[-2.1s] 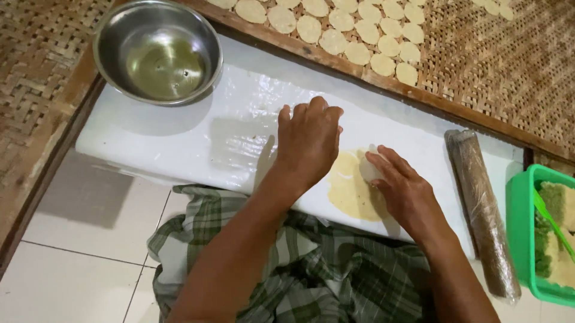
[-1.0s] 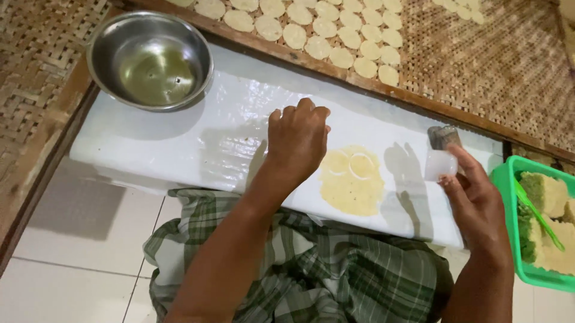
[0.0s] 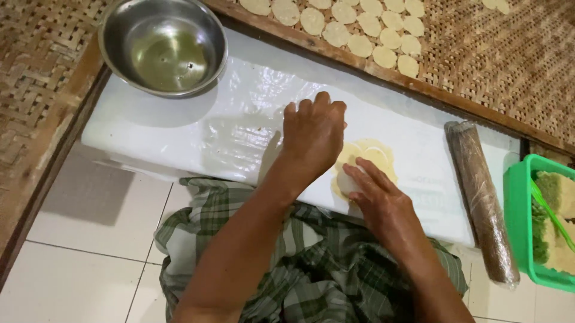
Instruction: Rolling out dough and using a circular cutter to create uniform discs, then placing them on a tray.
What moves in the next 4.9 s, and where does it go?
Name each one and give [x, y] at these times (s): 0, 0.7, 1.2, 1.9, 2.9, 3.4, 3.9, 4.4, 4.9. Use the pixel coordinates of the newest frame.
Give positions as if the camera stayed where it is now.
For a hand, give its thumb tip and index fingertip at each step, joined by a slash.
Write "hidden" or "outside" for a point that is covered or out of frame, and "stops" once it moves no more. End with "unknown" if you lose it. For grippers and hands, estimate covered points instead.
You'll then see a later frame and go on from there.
translucent plastic round cutter: [349, 180] [349, 183] [399, 189] [377, 186] [443, 193] [444, 185] [445, 177] stops
dough trimmings: hidden hidden hidden hidden [396, 187] [396, 187] [367, 151] [361, 148] [367, 149]
left hand: [340, 123]/[337, 121] [344, 129]/[341, 124] [340, 129]/[334, 129] [340, 128]/[339, 120] [343, 137]/[345, 122] [328, 134]/[340, 123] [325, 139]/[335, 123] stops
right hand: [351, 196]/[346, 166] [352, 200]/[347, 169] [395, 203]/[398, 170] [377, 202]/[377, 172] [438, 203]/[443, 176] [446, 173]/[430, 145] [381, 165]/[358, 138] [371, 161]/[360, 148] [389, 155]/[369, 141]

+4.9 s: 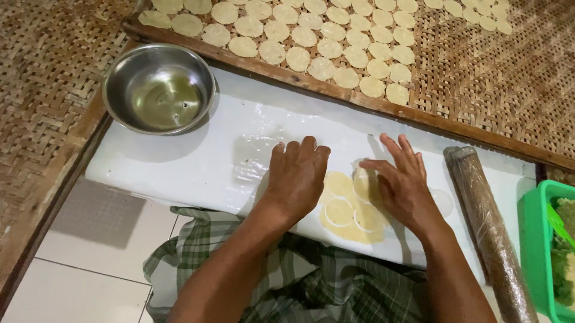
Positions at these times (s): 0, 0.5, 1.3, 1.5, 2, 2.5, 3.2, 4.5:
dough trimmings: [361, 175] [365, 165] [394, 191] [384, 184] [384, 208] [377, 208] [400, 223] [427, 214]
left hand: [313, 168]/[323, 155] [311, 170]/[322, 158] [311, 167]/[321, 153] [310, 167]/[322, 153] [310, 170]/[319, 158] [307, 170]/[320, 155] [309, 178]/[321, 162] [321, 213]/[313, 207]
right hand: [385, 181]/[363, 168] [387, 175]/[372, 160] [449, 204]/[421, 197] [406, 193]/[379, 172] [407, 221]/[397, 216] [380, 218]/[383, 207] [408, 228]/[415, 218] [446, 222]/[441, 197]

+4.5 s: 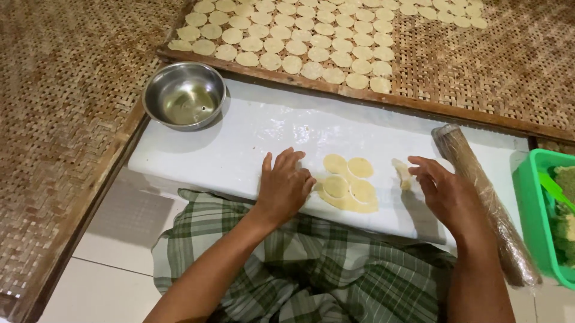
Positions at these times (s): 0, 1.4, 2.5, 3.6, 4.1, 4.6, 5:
dough trimmings: [402, 174] [397, 175] [389, 171] [389, 171] [386, 165] [375, 161] [375, 161]
left hand: [312, 183]/[306, 180] [314, 200]/[317, 198] [318, 180]/[333, 179] [308, 176]/[322, 169] [317, 139]/[330, 130] stops
right hand: [419, 179]/[413, 160] [415, 182]/[416, 173] [351, 202]/[353, 194] [426, 179]/[422, 159] [412, 168]/[407, 162] [422, 166]/[425, 161] [377, 181]/[354, 173]

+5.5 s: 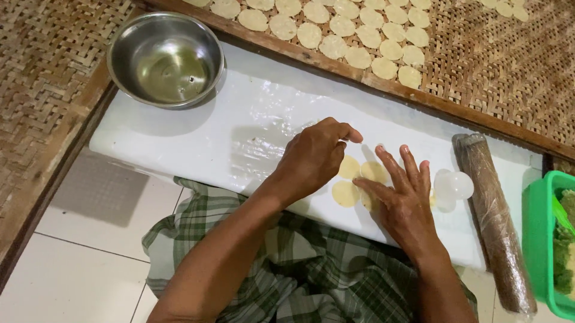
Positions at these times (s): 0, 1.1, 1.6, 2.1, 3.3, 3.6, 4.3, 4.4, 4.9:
thin dough disc: [368, 199] [368, 199] [368, 199] [368, 199] [368, 199] [368, 199] [381, 197] [383, 197] [399, 192]
left hand: [340, 145]/[355, 139] [344, 152]/[357, 146] [342, 150]/[353, 144] [341, 152]/[354, 146] [342, 146]/[355, 141] [340, 146]/[352, 141] [340, 149]/[350, 143] [340, 149]/[351, 144] [381, 193]/[394, 160]
right hand: [377, 198]/[357, 183] [369, 200]/[364, 194] [403, 183]/[412, 173] [457, 206]/[445, 172] [411, 198]/[414, 179] [393, 211]/[393, 189] [389, 204]/[386, 181] [394, 202]/[390, 178] [425, 196]/[419, 172]

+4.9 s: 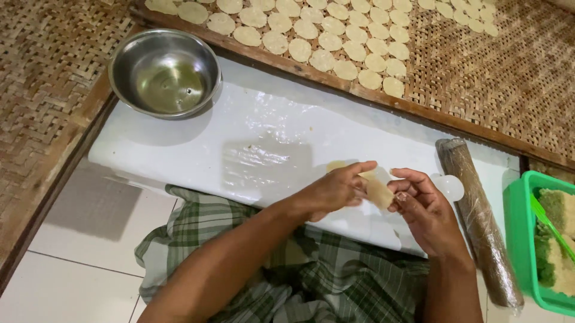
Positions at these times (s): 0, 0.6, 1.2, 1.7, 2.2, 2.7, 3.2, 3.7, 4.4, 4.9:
thin dough disc: [378, 192] [376, 197] [404, 196] [475, 145] [443, 104] [443, 110] [444, 108] stops
left hand: [363, 194]/[373, 164] [362, 191]/[376, 160] [358, 180]/[374, 152] [353, 161]/[376, 129] [358, 160]/[379, 127] [362, 160]/[383, 128] stops
right hand: [403, 195]/[396, 173] [401, 187]/[394, 167] [417, 195]/[415, 176] [493, 140]/[488, 129] [462, 100]/[456, 92] [461, 107]/[456, 100] [461, 104]/[456, 98] [461, 108]/[455, 100] [462, 107]/[456, 99] [460, 103]/[457, 95]

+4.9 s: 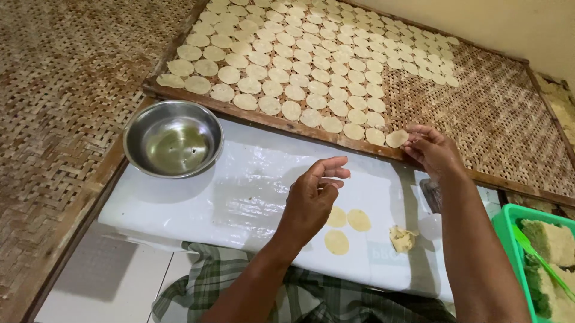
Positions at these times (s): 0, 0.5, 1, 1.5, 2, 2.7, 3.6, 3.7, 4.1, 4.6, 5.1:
thin dough disc: [358, 220] [358, 220] [358, 220] [358, 220] [360, 214] [377, 203] [379, 204] [379, 205] [379, 205] [394, 197] [404, 134]
left hand: [333, 187]/[345, 161] [333, 186]/[345, 160] [331, 180]/[343, 156] [331, 180]/[343, 154] [328, 181]/[341, 153] [346, 190]/[350, 180] [365, 202]/[366, 183] [366, 204]/[367, 184] [364, 202]/[366, 182] [368, 214]/[366, 188] [361, 211]/[361, 187]
right hand: [414, 136]/[410, 129] [415, 138]/[410, 131] [409, 146]/[407, 136] [365, 207]/[364, 192] [359, 213]/[355, 194] [400, 196]/[389, 179] [395, 210]/[387, 197] [392, 213]/[388, 201] [397, 202]/[379, 185] [409, 192]/[402, 176] [415, 130]/[411, 122]

